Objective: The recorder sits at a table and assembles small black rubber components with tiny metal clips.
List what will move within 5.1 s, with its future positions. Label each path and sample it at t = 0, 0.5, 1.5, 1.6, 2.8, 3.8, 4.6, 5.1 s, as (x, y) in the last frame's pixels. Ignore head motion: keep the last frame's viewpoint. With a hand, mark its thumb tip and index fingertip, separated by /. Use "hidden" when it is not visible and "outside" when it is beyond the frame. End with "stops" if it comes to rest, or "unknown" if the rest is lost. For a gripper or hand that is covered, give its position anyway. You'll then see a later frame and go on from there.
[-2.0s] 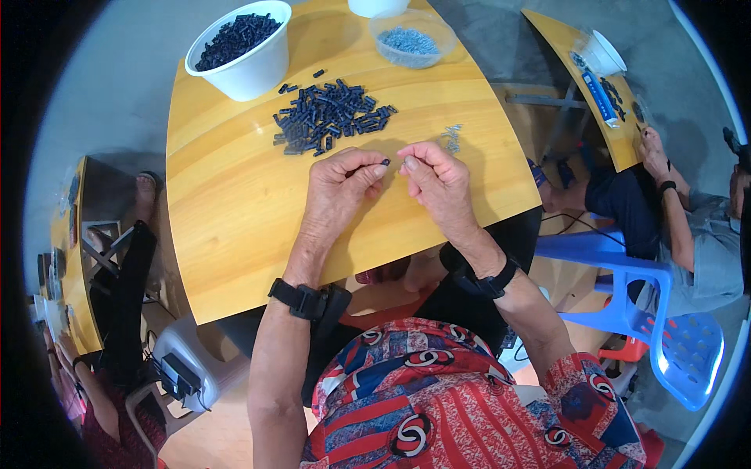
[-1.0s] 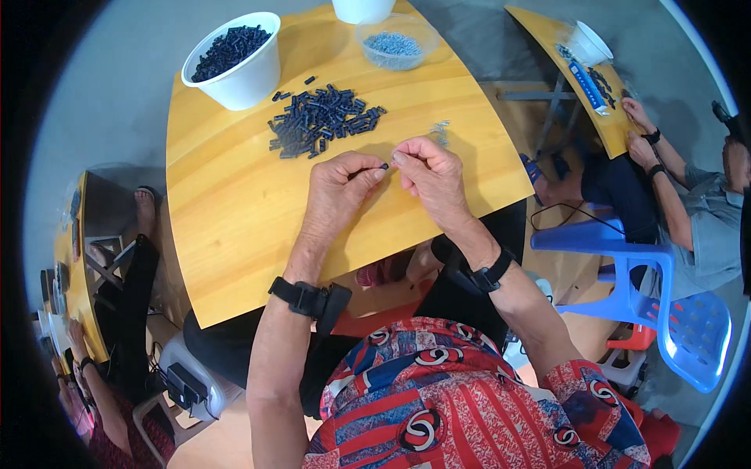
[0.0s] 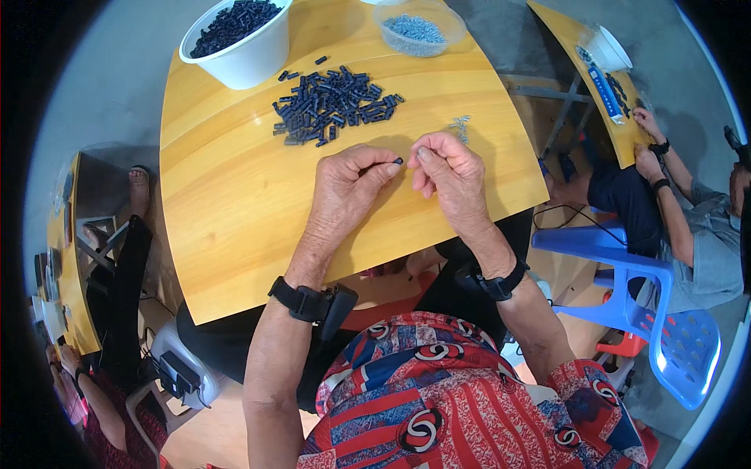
black tubular rubber component: (398, 161) (402, 164) (402, 161) (400, 161) (390, 198) (398, 199) (392, 192) (389, 188)
left hand: (392, 171)/(392, 165) (396, 175)/(395, 168) (395, 171)/(395, 167) (394, 171)/(395, 167) (384, 203)/(385, 200) (389, 206)/(390, 199) (387, 202)/(387, 198) (383, 196)/(385, 195)
right hand: (420, 153)/(412, 154) (416, 162)/(407, 147) (414, 159)/(411, 149) (416, 159)/(414, 150) (383, 151)/(378, 143) (346, 130)/(343, 126) (369, 142)/(374, 138) (350, 136)/(351, 130)

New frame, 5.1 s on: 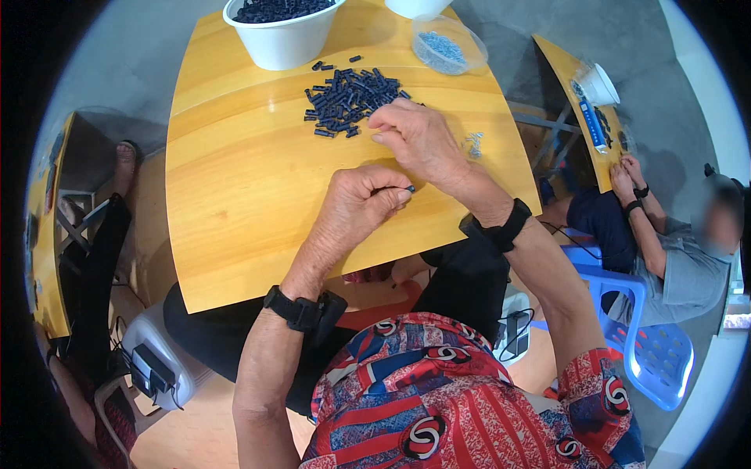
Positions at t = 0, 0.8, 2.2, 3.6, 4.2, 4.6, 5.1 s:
small black rubber cap: hidden (382, 129) (409, 183) (405, 177) stops
right hand: (378, 135)/(379, 130) (390, 133)/(388, 129) (415, 179)/(418, 179) (410, 175)/(412, 177) (411, 172)/(409, 180) (409, 174)/(408, 175) (412, 174)/(410, 173)

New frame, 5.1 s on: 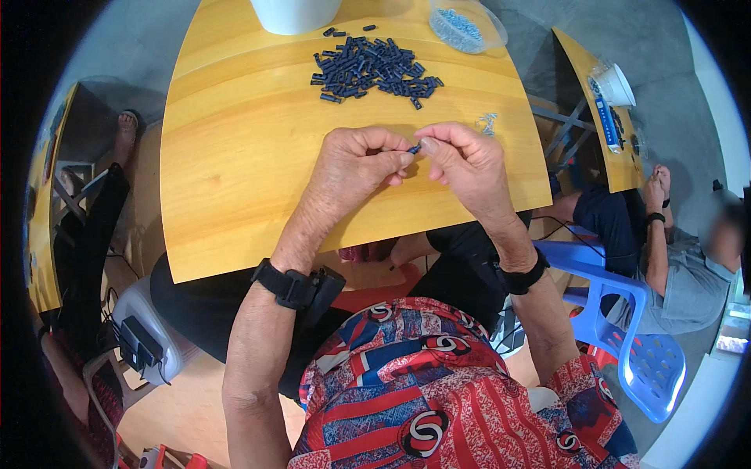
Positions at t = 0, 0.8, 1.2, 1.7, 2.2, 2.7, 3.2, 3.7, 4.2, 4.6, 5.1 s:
right hand: (422, 146)/(420, 146) (425, 149)/(417, 142) (422, 144)/(416, 138) (422, 148)/(414, 143) (420, 147)/(419, 143) (422, 145)/(419, 143) (416, 145)/(419, 145) (413, 152)/(416, 154) (425, 151)/(420, 143) (417, 165)/(420, 144) (410, 167)/(425, 146)

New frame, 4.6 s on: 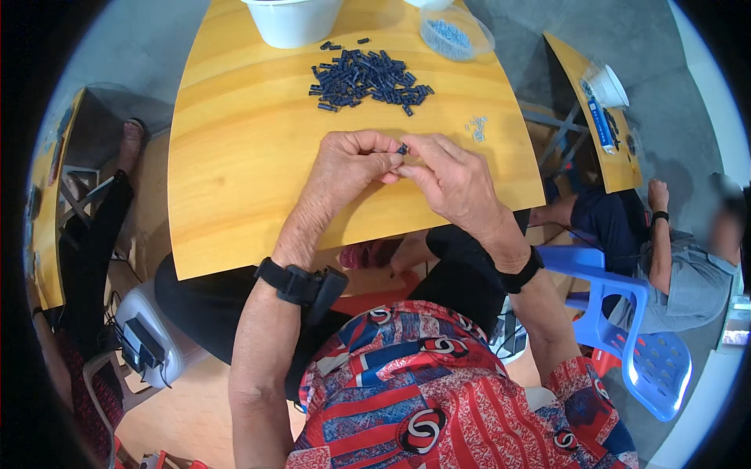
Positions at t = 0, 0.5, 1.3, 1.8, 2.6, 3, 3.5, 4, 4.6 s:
black tubular rubber component: (402, 150) (405, 145) (401, 158) (395, 163) (398, 163) (400, 163) (502, 154) (556, 154) hidden
left hand: (396, 158)/(399, 156) (397, 155)/(399, 155) (394, 163)/(398, 159) (388, 170)/(396, 167) (387, 174)/(401, 170) (388, 171)/(394, 168) (391, 169)/(393, 170) (392, 170)/(391, 169) (398, 179)/(398, 175)
right hand: (409, 168)/(411, 148) (403, 171)/(416, 150) (403, 170)/(418, 161) (400, 173)/(417, 169) (395, 184)/(411, 179) (399, 176)/(420, 168) (405, 178)/(421, 176) (550, 161)/(553, 151) (514, 135)/(505, 126)

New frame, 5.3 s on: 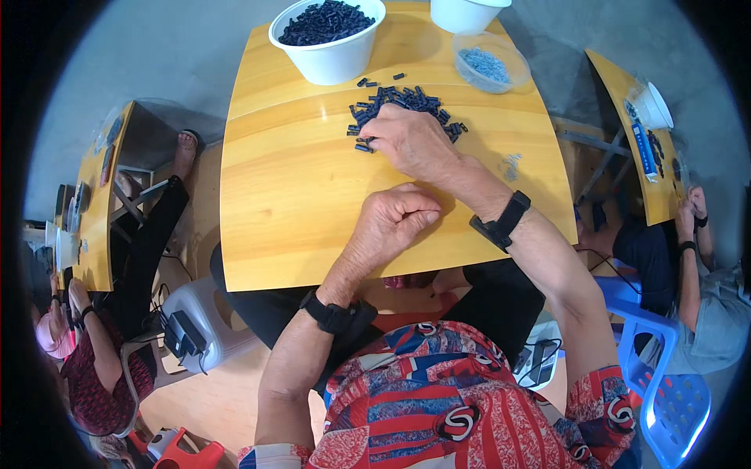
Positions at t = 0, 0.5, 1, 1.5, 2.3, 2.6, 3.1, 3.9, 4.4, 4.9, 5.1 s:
black tubular rubber component: (364, 149) (395, 160) (425, 173) (423, 176) (423, 181) (426, 184) (427, 189) (433, 196) stops
tiny metal clip: hidden hidden hidden hidden (473, 199) (470, 198) (447, 190) (439, 195) hidden hidden hidden
left hand: (433, 217)/(434, 213) (427, 216)/(430, 213) (416, 186)/(418, 165) (414, 181)/(418, 173) (413, 187)/(418, 178) (417, 191)/(420, 183) (419, 196)/(423, 188) (425, 200)/(432, 194) stops
right hand: (377, 142)/(371, 138) (402, 161)/(407, 159) (443, 172)/(443, 164) (443, 178)/(451, 174) (480, 202)/(481, 193) (475, 201)/(476, 194) (453, 190)/(453, 189) (443, 193)/(440, 181) stops

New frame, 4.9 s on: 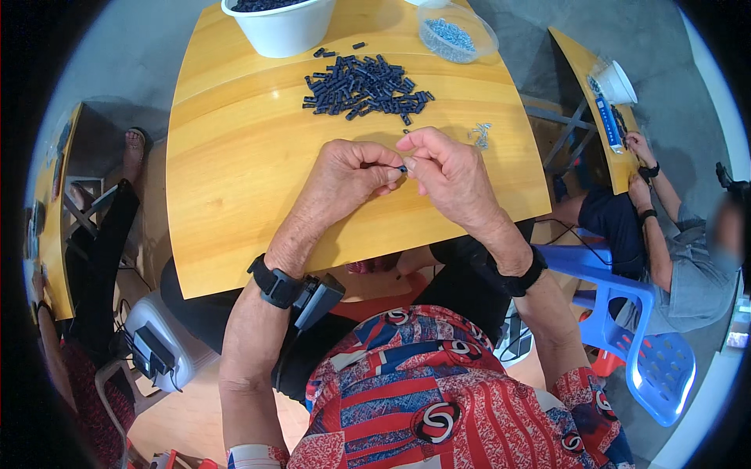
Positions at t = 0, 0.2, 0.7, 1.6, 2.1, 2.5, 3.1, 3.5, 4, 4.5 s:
black tubular rubber component: (402, 169) (399, 168) (395, 154) (391, 154) (393, 149) (394, 147) (395, 153) stops
small black rubber cap: (406, 131) (406, 131) (406, 131) (406, 131) (409, 132) (417, 145) (402, 153) (401, 154) (400, 157) (394, 153)
left hand: (395, 173)/(401, 170) (396, 172)/(400, 170) (387, 158)/(392, 158) (386, 162)/(388, 163) (386, 154)/(389, 155) (387, 152)/(391, 152) (388, 158)/(391, 159) stops
right hand: (415, 161)/(405, 152) (409, 161)/(402, 151) (418, 154)/(414, 149) (409, 166)/(407, 160) (415, 138)/(418, 133) (421, 152)/(421, 146) (413, 156)/(411, 153) (413, 158)/(411, 153) (411, 157)/(407, 155) (402, 150)/(400, 152)

